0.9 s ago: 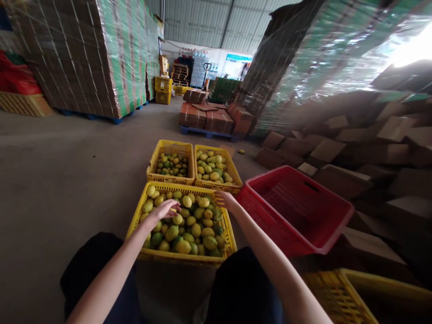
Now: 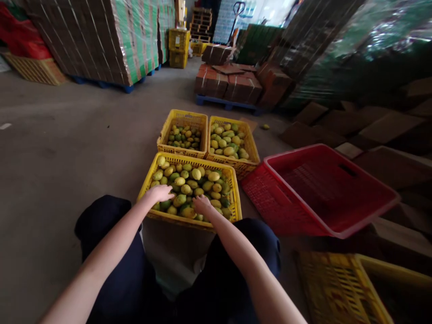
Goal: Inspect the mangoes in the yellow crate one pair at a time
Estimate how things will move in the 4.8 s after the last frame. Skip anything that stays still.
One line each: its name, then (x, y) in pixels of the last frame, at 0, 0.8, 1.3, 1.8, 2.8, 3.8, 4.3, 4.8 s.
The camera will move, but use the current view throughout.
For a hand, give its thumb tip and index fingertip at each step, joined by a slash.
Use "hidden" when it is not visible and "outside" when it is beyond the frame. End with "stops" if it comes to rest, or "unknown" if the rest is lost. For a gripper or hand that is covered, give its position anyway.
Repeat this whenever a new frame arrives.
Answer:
large green-yellow mango: (188, 212) (177, 179) (175, 181) (180, 171) (188, 175) (186, 174) (188, 175) (181, 168)
yellow mango: hidden (187, 212) (187, 212) (192, 202) (205, 177) (203, 176) (209, 179) (199, 177)
left hand: (177, 196)/(171, 193) (173, 172)/(178, 176) (168, 174)/(181, 178) (180, 164)/(185, 167) (190, 183)/(193, 166) (192, 187)/(186, 170) (196, 187)/(190, 169) (186, 180)/(182, 163)
right hand: (189, 197)/(191, 195) (171, 180)/(178, 183) (187, 204)/(190, 201) unknown

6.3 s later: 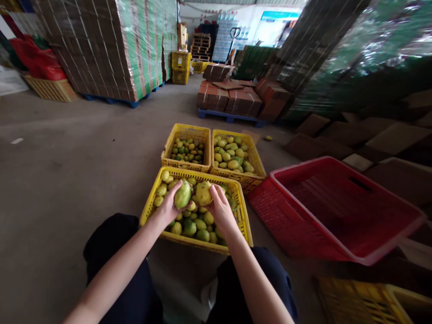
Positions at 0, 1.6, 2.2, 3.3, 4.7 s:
large green-yellow mango: (182, 195) (192, 195) (200, 195) (206, 196) (235, 199)
yellow mango: (204, 193) (174, 192) (178, 187) (178, 193) (182, 280)
left hand: (181, 180)/(186, 184) (169, 173)/(173, 180) (175, 178)/(181, 178) (176, 184)/(179, 176) (202, 249)/(201, 251)
right hand: (209, 186)/(207, 187) (185, 203)/(194, 187) (201, 186)/(200, 188) (217, 184)/(208, 182) (240, 191)/(241, 187)

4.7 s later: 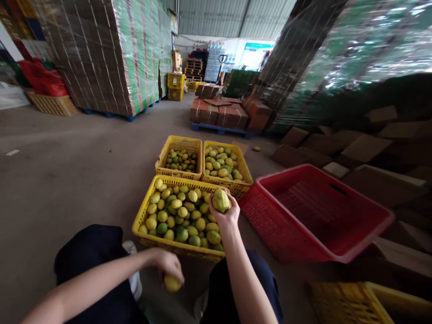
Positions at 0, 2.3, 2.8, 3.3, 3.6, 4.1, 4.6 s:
round yellow mango: hidden hidden hidden (162, 198) (153, 192) (153, 183) (159, 183)
left hand: (192, 250)/(191, 254) (164, 224)/(162, 220) (161, 189)/(165, 189) (158, 189)/(165, 187) (147, 185)/(153, 181) (146, 180)/(160, 179) (160, 182)/(159, 180)
right hand: (224, 193)/(226, 190) (185, 223)/(188, 217) (172, 201)/(179, 206) (183, 194)/(186, 197) (186, 233)/(187, 230) unknown

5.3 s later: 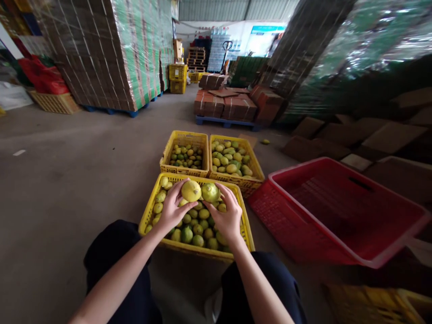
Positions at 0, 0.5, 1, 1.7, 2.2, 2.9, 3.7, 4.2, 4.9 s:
round yellow mango: (191, 191) (191, 194) (186, 195) (190, 189) (189, 184) (188, 184) (178, 186) (183, 192) (182, 198)
large oblong green mango: (211, 193) (211, 194) (203, 202) (210, 192) (205, 189) (206, 191) (194, 194) (205, 199) (204, 201)
left hand: (197, 203)/(187, 183) (199, 207)/(188, 184) (183, 183)/(193, 193) (193, 202)/(184, 181) (183, 186)/(181, 181) (183, 186)/(184, 184) (175, 177)/(183, 181) (197, 203)/(187, 183) (179, 183)/(187, 195)
right hand: (205, 200)/(211, 185) (214, 200)/(213, 187) (207, 190)/(199, 199) (204, 200)/(218, 188) (209, 194)/(211, 184) (208, 196)/(207, 186) (202, 195)/(198, 192) (200, 202)/(209, 192) (208, 192)/(199, 193)

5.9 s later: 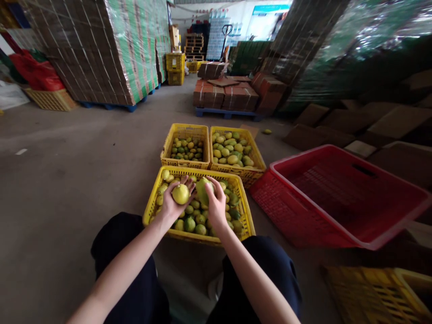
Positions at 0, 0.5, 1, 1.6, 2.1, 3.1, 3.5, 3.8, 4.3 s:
round yellow mango: (180, 193) (180, 204) (195, 193) (195, 193) (193, 194) hidden hidden (186, 183) (170, 188)
large oblong green mango: (204, 191) (184, 184) (177, 193) (175, 193) (175, 191) (186, 191) (180, 195) (179, 199) (194, 193)
left hand: (180, 183)/(184, 176) (176, 177)/(184, 179) (171, 174)/(178, 186) (173, 177)/(176, 186) (169, 173)/(172, 181) (181, 182)/(185, 175) (178, 179)/(186, 174) (177, 178)/(184, 172) (165, 173)/(175, 182)
right hand: (202, 183)/(203, 178) (171, 214)/(177, 193) (188, 199)/(197, 184) (188, 205)/(197, 184) (186, 203)/(198, 188) (195, 185)/(197, 178) (170, 204)/(180, 183) (172, 206)/(178, 187) (185, 200)/(197, 186)

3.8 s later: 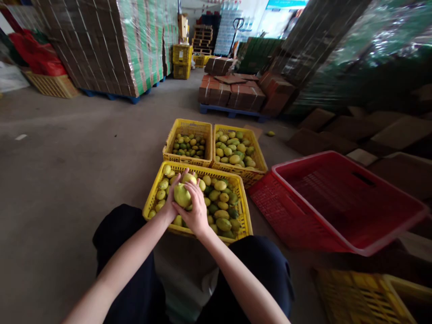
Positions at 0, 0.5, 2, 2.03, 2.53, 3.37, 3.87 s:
round yellow mango: (190, 180) (175, 184) (186, 186) (186, 186) (183, 185) (198, 145) hidden
large oblong green mango: (182, 195) (198, 190) (209, 194) (210, 194) (209, 192) (237, 192) (201, 229)
left hand: (181, 175)/(188, 169) (170, 169)/(180, 179) (182, 173)/(189, 175) (182, 172)/(187, 175) (182, 172)/(190, 176) (174, 170)/(179, 168) (182, 186)/(185, 190)
right hand: (175, 202)/(182, 184) (188, 197)/(202, 183) (214, 180)/(211, 183) (214, 180)/(212, 183) (214, 179)/(208, 182) (243, 179)/(235, 180) (202, 214)/(197, 217)

